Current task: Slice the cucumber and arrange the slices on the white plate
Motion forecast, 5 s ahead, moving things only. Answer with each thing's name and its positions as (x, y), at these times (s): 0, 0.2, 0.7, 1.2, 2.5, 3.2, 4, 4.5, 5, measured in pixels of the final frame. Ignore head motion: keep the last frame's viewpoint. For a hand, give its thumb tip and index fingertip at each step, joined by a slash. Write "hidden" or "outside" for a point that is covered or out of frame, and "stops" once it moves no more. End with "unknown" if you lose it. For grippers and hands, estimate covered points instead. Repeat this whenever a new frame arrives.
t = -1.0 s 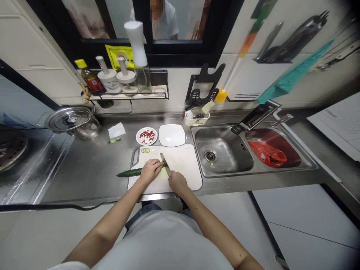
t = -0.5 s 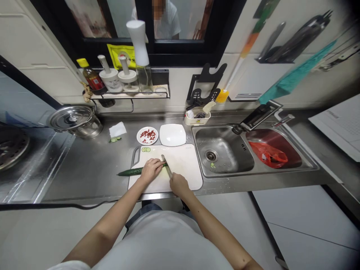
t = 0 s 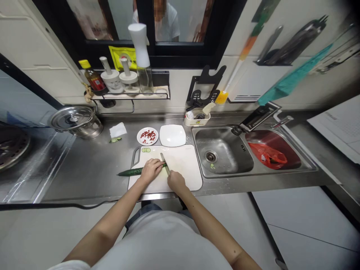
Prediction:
black-handled kitchen knife: (168, 170) (167, 168) (169, 173) (167, 167) (169, 173) (180, 176) stops
thin cucumber slice: hidden hidden hidden hidden hidden (173, 169) (165, 161) (149, 151) (150, 150)
left hand: (162, 166)/(165, 163) (162, 166)/(165, 163) (162, 166)/(165, 163) (162, 166)/(165, 163) (162, 166)/(165, 163) (160, 163)/(161, 159) (164, 159)/(164, 160) (149, 151)/(147, 149) (149, 151)/(148, 150)
right hand: (172, 176)/(170, 176) (170, 174)/(170, 174) (174, 182)/(172, 181) (170, 173)/(169, 172) (174, 182)/(173, 182) (186, 182)/(184, 178) (188, 184)/(185, 173) (190, 183)/(188, 174) (190, 182)/(188, 173)

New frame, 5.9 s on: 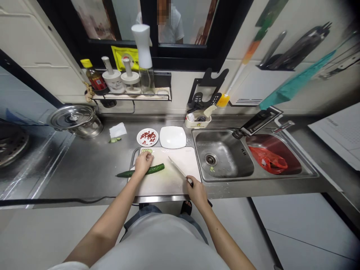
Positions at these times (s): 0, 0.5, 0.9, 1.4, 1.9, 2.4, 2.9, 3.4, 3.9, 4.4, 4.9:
long green cucumber: (143, 171) (140, 172) (140, 172) stops
black-handled kitchen knife: (183, 174) (177, 170) (172, 169) (171, 167) (170, 171) (169, 172) (169, 174) (171, 179) (169, 175) stops
left hand: (152, 156)/(151, 155) (160, 166)/(161, 165) (162, 168)/(163, 165) (162, 168)/(161, 165) (161, 173)/(162, 168) stops
right hand: (188, 180)/(186, 178) (181, 176)/(178, 178) (174, 174)/(173, 177) (173, 173)/(172, 175) (173, 176)/(173, 178) (173, 179)/(173, 181) (173, 181)/(173, 183) (177, 188)/(175, 188) (173, 182)/(172, 182) stops

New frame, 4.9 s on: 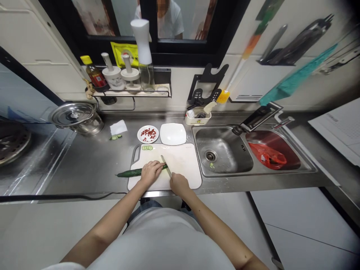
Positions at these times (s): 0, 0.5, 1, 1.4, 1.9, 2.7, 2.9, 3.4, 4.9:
left hand: (162, 167)/(164, 165) (162, 167)/(164, 165) (162, 166)/(164, 165) (160, 166)/(160, 166) (161, 162)/(161, 156) (118, 137)/(117, 133) (121, 139)/(120, 135) (162, 163)/(163, 162) (162, 164)/(163, 162)
right hand: (173, 178)/(172, 178) (171, 175)/(170, 175) (173, 173)/(173, 174) (178, 177)/(176, 169) (180, 181)/(177, 170) (182, 179)/(180, 171) (182, 177)/(181, 171) (176, 173)/(176, 176) (173, 174)/(172, 175)

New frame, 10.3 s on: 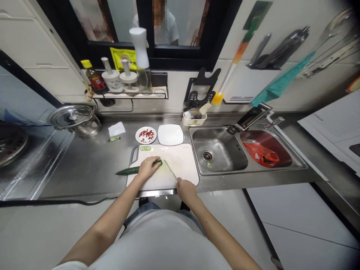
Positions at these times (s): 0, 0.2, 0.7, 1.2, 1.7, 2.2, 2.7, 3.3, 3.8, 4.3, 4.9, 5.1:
black-handled kitchen knife: (174, 174) (178, 173) (179, 173) (180, 173) (181, 172) (180, 171) (180, 171) (176, 164) (170, 166) (167, 165) (167, 166) (168, 169)
thin cucumber slice: hidden (170, 167) (168, 164) (151, 150) stops
left hand: (160, 163)/(160, 159) (158, 158)/(159, 155) (168, 164)/(169, 164) (150, 151)/(149, 150) (148, 148)/(149, 146) (149, 148)/(150, 148) (141, 149)/(141, 147) (157, 161)/(157, 160) (160, 165)/(160, 162) stops
right hand: (180, 183)/(178, 183) (185, 180)/(182, 177) (185, 177)/(182, 167) (189, 179)/(186, 170) (189, 177)/(186, 171) (188, 177)/(186, 170) (188, 178)/(185, 170) (178, 170)/(176, 171) (173, 170)/(172, 173) (170, 171)/(169, 173) (171, 173)/(170, 174) (172, 176)/(171, 178)

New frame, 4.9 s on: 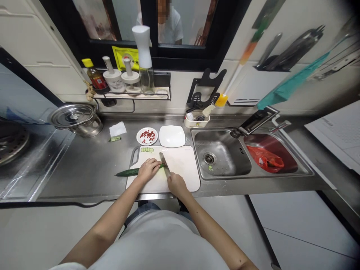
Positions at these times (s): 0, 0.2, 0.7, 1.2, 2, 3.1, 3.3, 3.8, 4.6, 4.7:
right hand: (171, 177)/(170, 178) (173, 180)/(171, 182) (171, 176)/(170, 176) (170, 175)/(168, 174) (168, 171)/(167, 171) (168, 174)/(167, 174) (167, 173)/(166, 173) (168, 176)/(167, 176) (170, 179)/(169, 178) (171, 180)/(169, 179)

